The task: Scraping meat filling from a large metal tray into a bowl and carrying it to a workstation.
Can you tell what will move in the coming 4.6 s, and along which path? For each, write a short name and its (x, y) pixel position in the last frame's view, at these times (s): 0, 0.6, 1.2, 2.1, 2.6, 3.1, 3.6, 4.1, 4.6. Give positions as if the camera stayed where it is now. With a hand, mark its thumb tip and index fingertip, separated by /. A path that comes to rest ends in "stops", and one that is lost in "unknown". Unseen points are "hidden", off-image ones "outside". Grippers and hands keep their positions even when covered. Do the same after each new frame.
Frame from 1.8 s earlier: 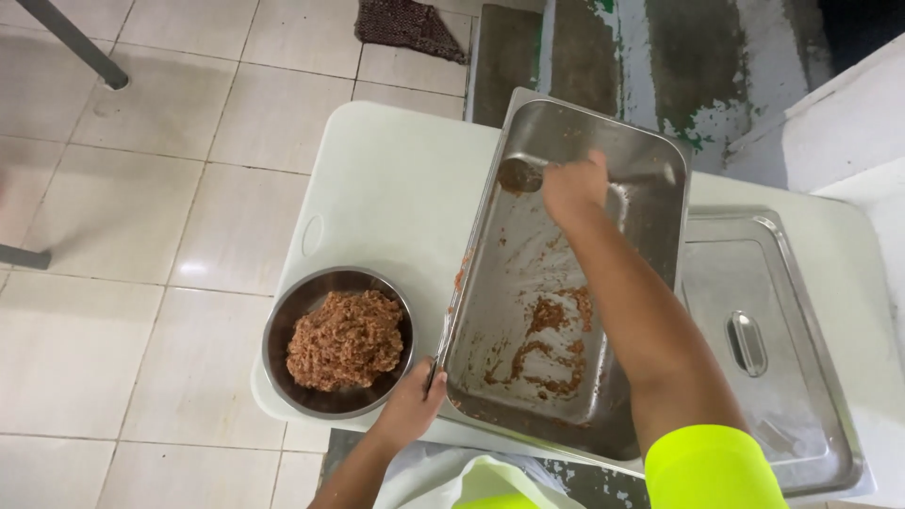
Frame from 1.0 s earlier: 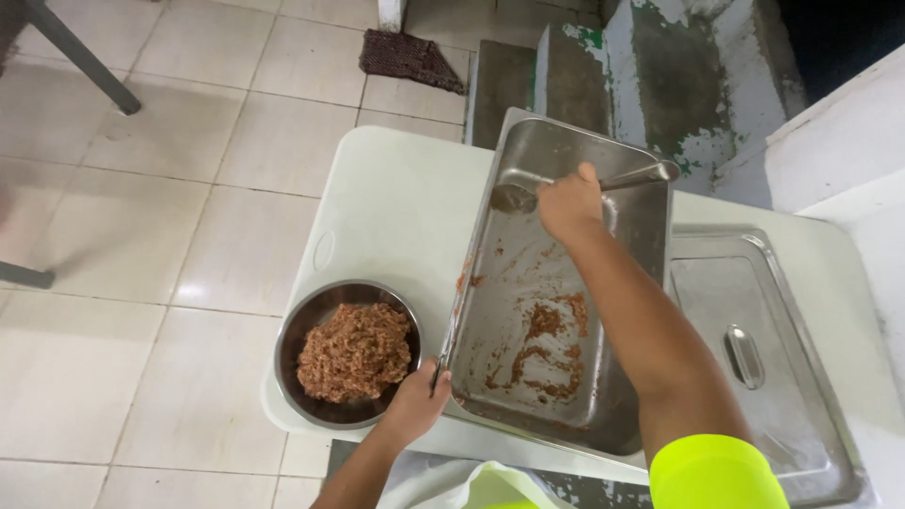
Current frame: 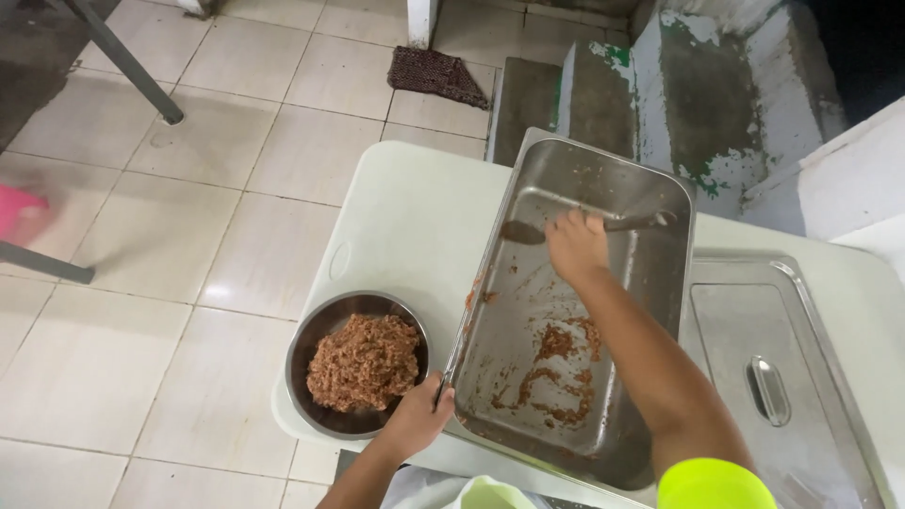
large rectangular steel tray: (577, 311) (571, 308) (569, 307) (577, 299) (574, 301) (574, 295) (566, 280) (567, 283) (559, 286)
long metal serving spoon: (587, 226) (629, 282) (572, 282) (570, 311) (572, 360) (586, 295) (553, 348) (568, 370) (566, 377)
left hand: (452, 390)/(446, 402) (452, 389)/(439, 402) (436, 387)/(436, 404) (442, 389)/(433, 402) (444, 385)/(442, 400) (440, 388)/(442, 402) (442, 390)/(443, 405) (442, 394)/(443, 407) (427, 392)/(435, 404)
right hand: (559, 243)/(554, 235) (592, 286)/(595, 289) (527, 296)/(530, 293) (536, 324)/(539, 335) (541, 373)/(542, 374) (564, 291)/(564, 280) (521, 366)/(520, 361) (539, 397)/(536, 392) (552, 382)/(551, 388)

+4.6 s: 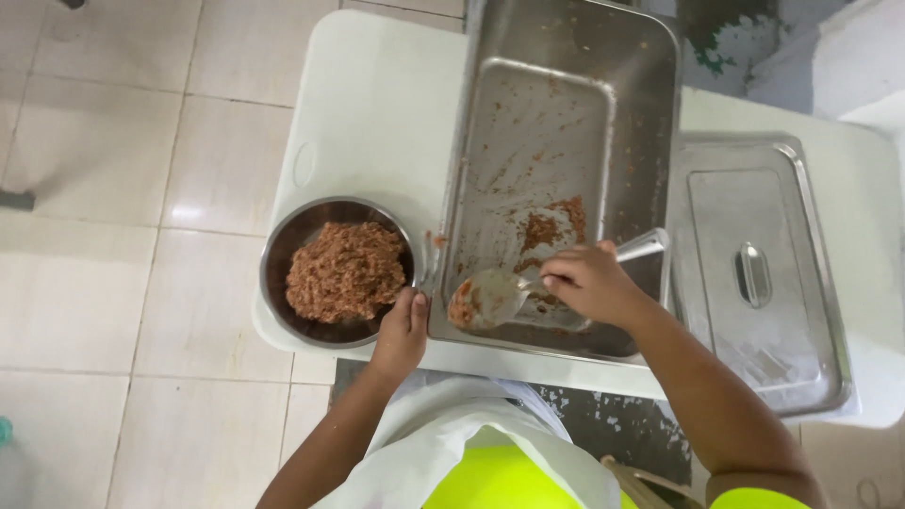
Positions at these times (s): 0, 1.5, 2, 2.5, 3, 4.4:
large rectangular steel tray: (559, 173) (528, 182) (547, 177) (544, 169) (549, 171) (586, 187)
long metal serving spoon: (560, 273) (531, 226) (649, 243) (600, 295) (675, 235) (637, 151)
small metal fork: (423, 279) (317, 305) (434, 283) (427, 277) (449, 248) (496, 260)
left hand: (415, 297)/(424, 308) (328, 324)/(337, 327) (431, 300)/(436, 311) (433, 292)/(437, 306) (454, 275)/(449, 291) (490, 293)/(478, 296)
right hand: (545, 279)/(544, 285) (506, 256)/(486, 252) (621, 244)/(621, 230) (593, 307)/(570, 292) (648, 244)/(641, 228) (610, 187)/(616, 190)

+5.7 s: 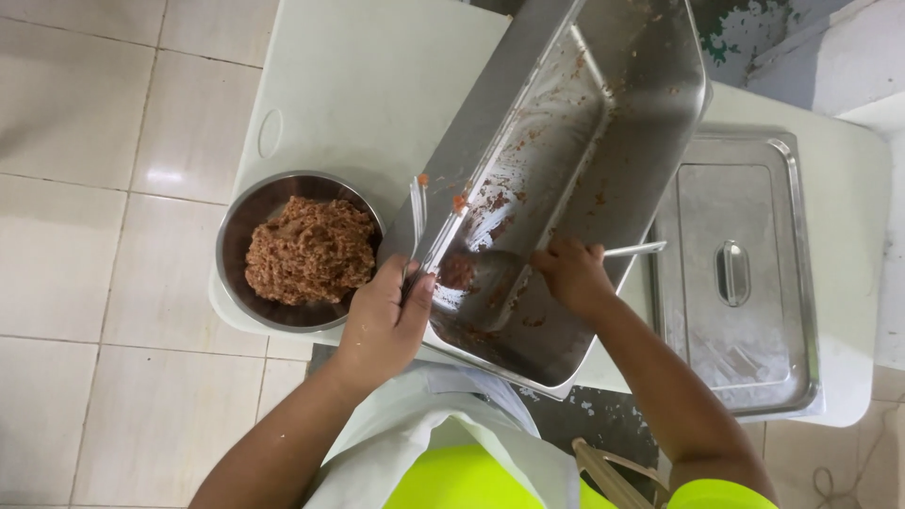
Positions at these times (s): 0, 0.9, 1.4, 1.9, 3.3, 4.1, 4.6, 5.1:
large rectangular steel tray: (552, 177) (574, 193) (579, 206) (579, 206) (579, 206) (593, 208) (588, 207) (576, 210)
long metal serving spoon: (566, 259) (599, 287) (595, 258) (409, 223) (673, 309) (547, 241) (604, 237) (656, 192)
small metal fork: (416, 247) (400, 239) (387, 253) (251, 331) (420, 260) (414, 249) (416, 249) (424, 244)
left hand: (423, 278)/(419, 282) (416, 262)/(412, 270) (388, 274)/(398, 280) (262, 351)/(282, 346) (423, 272)/(416, 297) (415, 267)/(418, 282) (417, 266)/(422, 282) (423, 265)/(411, 281)
right hand: (549, 268)/(537, 263) (580, 299)/(589, 307) (591, 258)/(587, 268) (409, 237)/(398, 224) (659, 301)/(642, 275) (523, 256)/(513, 260) (604, 258)/(581, 260) (642, 202)/(623, 196)

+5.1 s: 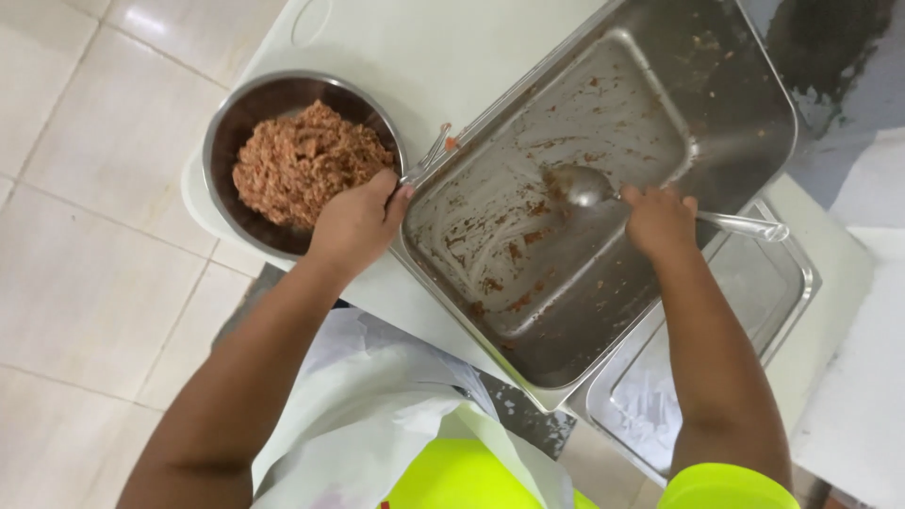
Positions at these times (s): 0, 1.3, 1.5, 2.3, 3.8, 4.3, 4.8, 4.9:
long metal serving spoon: (662, 209) (584, 237) (580, 218) (559, 222) (606, 278) (496, 145) (460, 168) (475, 166)
small metal fork: (419, 170) (410, 170) (409, 169) (409, 169) (406, 158) (218, 182) (201, 204) (212, 198)
left hand: (410, 191)/(390, 206) (400, 189)/(384, 206) (399, 188)/(383, 204) (397, 190)/(383, 206) (393, 182)/(380, 204) (213, 193)/(239, 214) (191, 214)/(223, 236) (203, 207)/(230, 229)
right hand: (645, 214)/(628, 203) (569, 266)/(552, 271) (570, 236)/(552, 239) (542, 241)/(534, 248) (595, 286)/(582, 295) (488, 153)/(483, 129) (415, 186)/(405, 173) (420, 185)/(416, 164)

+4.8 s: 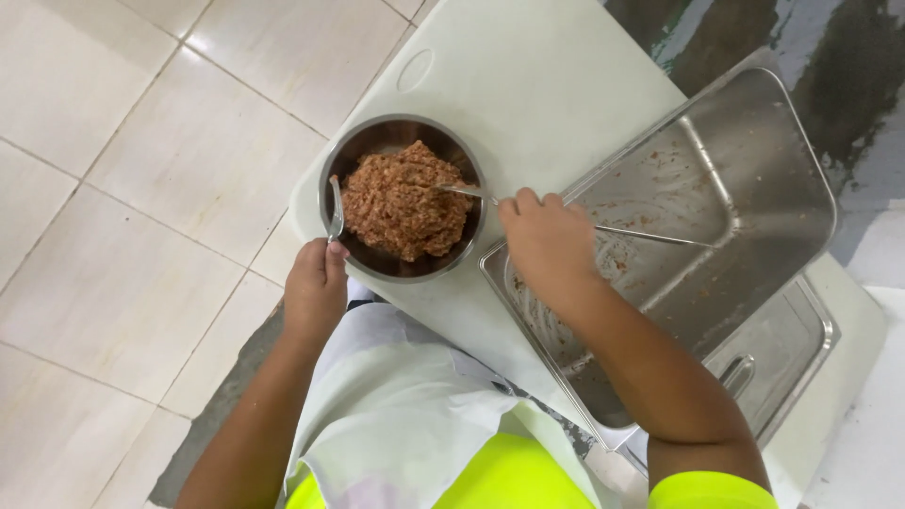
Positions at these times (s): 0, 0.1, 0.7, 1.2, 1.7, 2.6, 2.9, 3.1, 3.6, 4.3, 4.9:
large rectangular steel tray: (662, 247) (662, 247) (662, 247) (662, 247) (670, 241) (677, 250) (684, 253) (684, 255) (693, 263) (687, 267) (697, 263)
long metal serving spoon: (566, 221) (583, 221) (689, 272) (744, 288) (691, 256) (632, 279) (624, 256) (612, 251) (588, 247) (729, 296) (650, 327)
small metal fork: (335, 229) (347, 225) (410, 224) (470, 243) (463, 239) (464, 236) (468, 233) (460, 235) stops
left hand: (330, 237)/(345, 257) (343, 232)/(353, 252) (410, 233)/(408, 250) (471, 255)/(456, 273) (470, 253)/(467, 266) (466, 246)/(461, 265) (469, 246)/(466, 264) (464, 247)/(464, 262) (457, 246)/(457, 260) (452, 251)/(460, 260) (457, 252)/(465, 260)
right hand: (523, 232)/(515, 219) (531, 232)/(529, 214) (670, 291)/(658, 255) (722, 299)/(691, 275) (671, 257)/(657, 248) (612, 290)/(601, 298) (601, 260)/(584, 262) (589, 256)/(573, 264) (568, 252)/(557, 257) (689, 312)/(678, 306) (629, 347)/(614, 348)

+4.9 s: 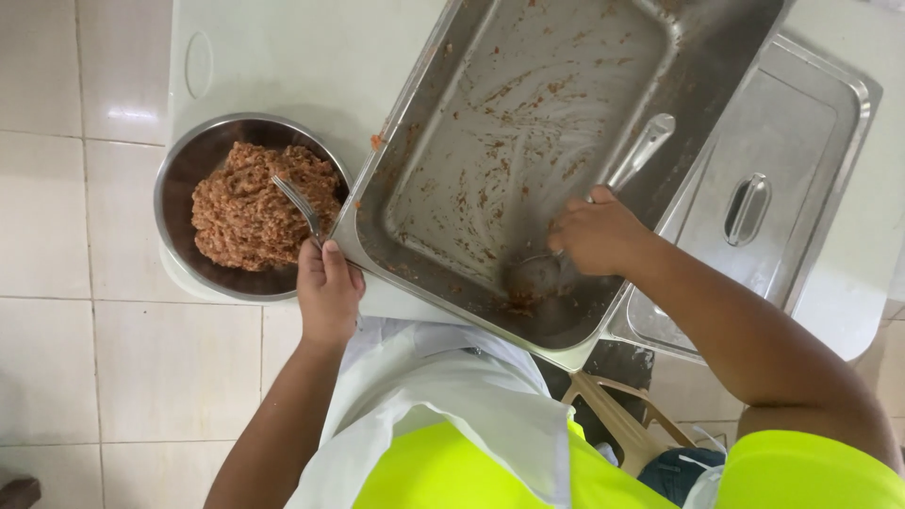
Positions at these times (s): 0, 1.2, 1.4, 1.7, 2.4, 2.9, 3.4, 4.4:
large rectangular steel tray: (563, 134) (544, 137) (543, 125) (539, 126) (537, 119) stops
long metal serving spoon: (594, 212) (624, 313) (634, 323) (623, 331) (533, 211) (508, 161) (333, 156) (308, 163)
small metal fork: (314, 226) (335, 210) (337, 215) (332, 217) (336, 210) (327, 207) (171, 268) (132, 284)
left hand: (325, 246)/(341, 248) (343, 230)/(354, 248) (343, 234)/(351, 255) (342, 237)/(355, 256) (345, 224)/(353, 251) (337, 220)/(345, 241) (169, 273)/(192, 281) (148, 299)/(183, 304)
right hand: (579, 245)/(566, 253) (572, 308)/(570, 300) (579, 314)/(586, 315) (573, 322)/(577, 324) (508, 215)/(508, 199) (451, 170)/(461, 179) (315, 173)/(294, 150) (280, 177)/(265, 166)

